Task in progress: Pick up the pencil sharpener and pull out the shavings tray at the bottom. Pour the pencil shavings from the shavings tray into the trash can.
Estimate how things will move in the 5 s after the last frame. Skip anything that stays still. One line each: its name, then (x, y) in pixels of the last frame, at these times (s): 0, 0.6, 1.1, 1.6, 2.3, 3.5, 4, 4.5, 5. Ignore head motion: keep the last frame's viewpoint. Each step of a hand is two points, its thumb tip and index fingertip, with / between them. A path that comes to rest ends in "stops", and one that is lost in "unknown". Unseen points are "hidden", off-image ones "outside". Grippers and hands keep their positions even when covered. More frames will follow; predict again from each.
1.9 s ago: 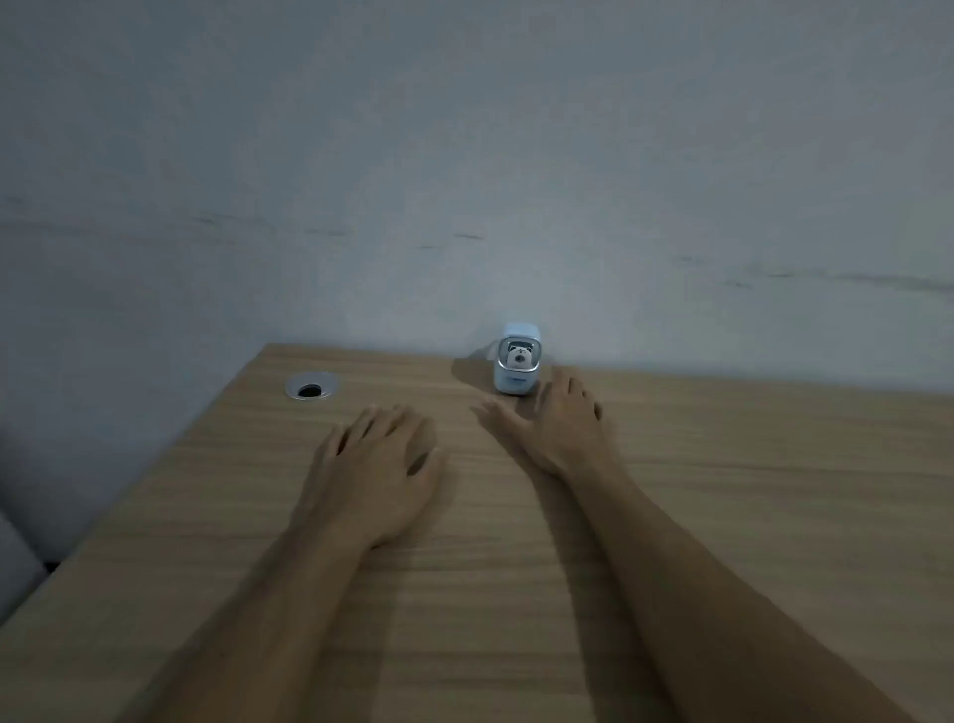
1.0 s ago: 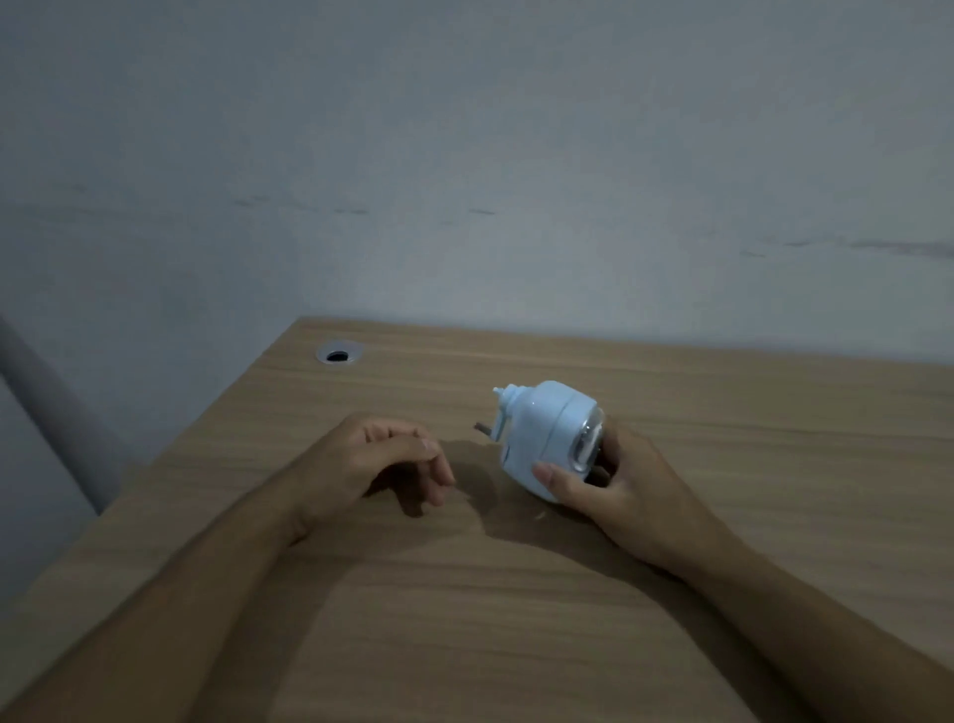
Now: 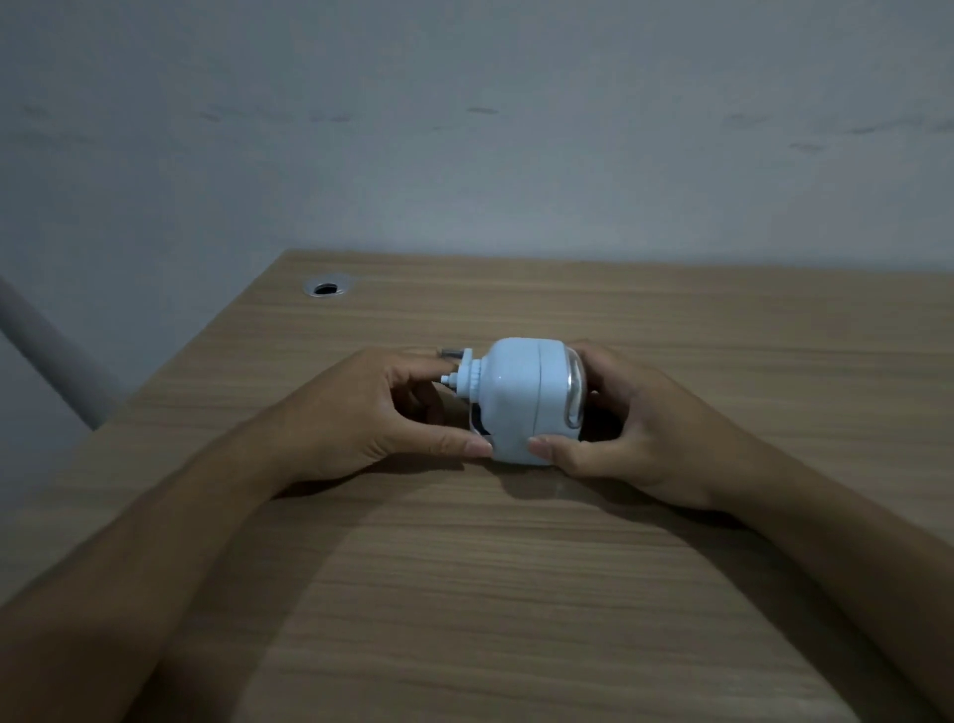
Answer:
light blue pencil sharpener: (526, 398) (548, 377) (541, 378) stops
translucent blue shavings tray: (481, 428) (478, 451) (474, 431) (378, 577) outside outside outside outside outside
left hand: (479, 449)/(502, 394) (424, 467)/(469, 400) (427, 460)/(456, 403) (342, 633)/(352, 512) outside outside outside outside outside
right hand: (541, 446)/(532, 366) (551, 432)/(559, 369) (564, 429)/(605, 314) (338, 680)/(394, 513) unknown

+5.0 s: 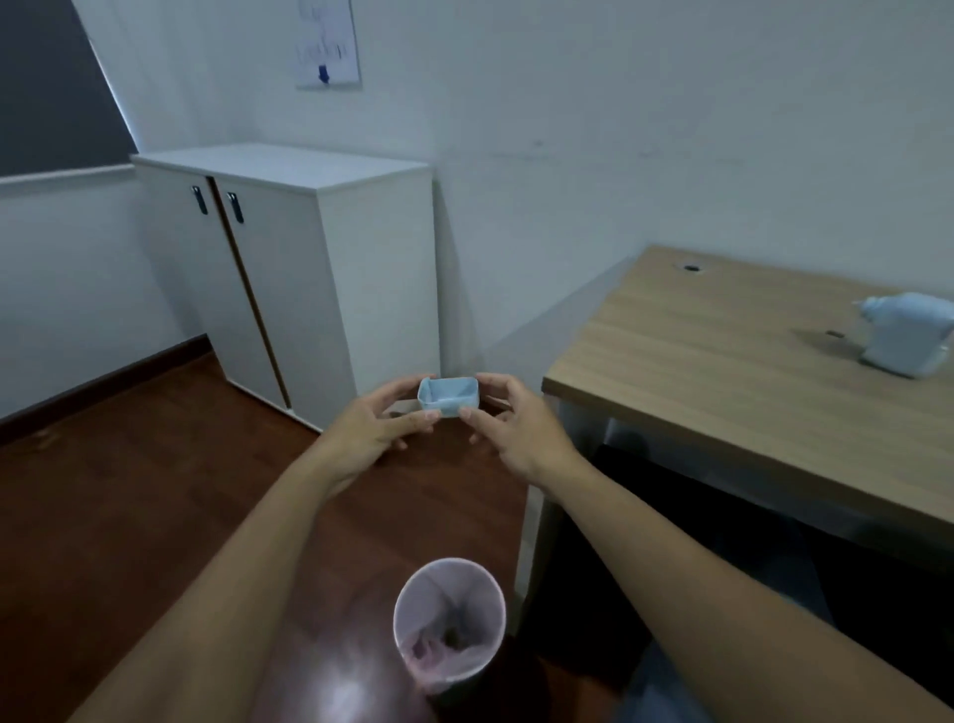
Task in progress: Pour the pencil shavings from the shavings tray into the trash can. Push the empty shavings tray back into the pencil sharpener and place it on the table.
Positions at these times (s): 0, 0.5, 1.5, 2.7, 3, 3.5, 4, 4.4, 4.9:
light blue pencil sharpener: (908, 332) (908, 332) (921, 327) (917, 318) (937, 313) (931, 319) (931, 319) (884, 320) (885, 323)
translucent blue shavings tray: (449, 395) (589, 306) (853, 328) (864, 320) (854, 320) (859, 320) (862, 318) hidden hidden
left hand: (436, 419)/(435, 382) (581, 318)/(573, 290) (826, 338)/(836, 315) (857, 334)/(855, 298) (835, 328)/(838, 300) (835, 329)/(846, 297) (849, 333)/(861, 300) (890, 350)/(837, 271) (866, 356)/(879, 307)
right hand: (462, 410)/(473, 380) (662, 279)/(656, 280) (918, 333)/(932, 319) (934, 318)/(914, 305) (939, 314)/(934, 298) (946, 316)/(927, 299) (940, 321)/(926, 298) (874, 331)/(905, 321) (877, 341)/(908, 319)

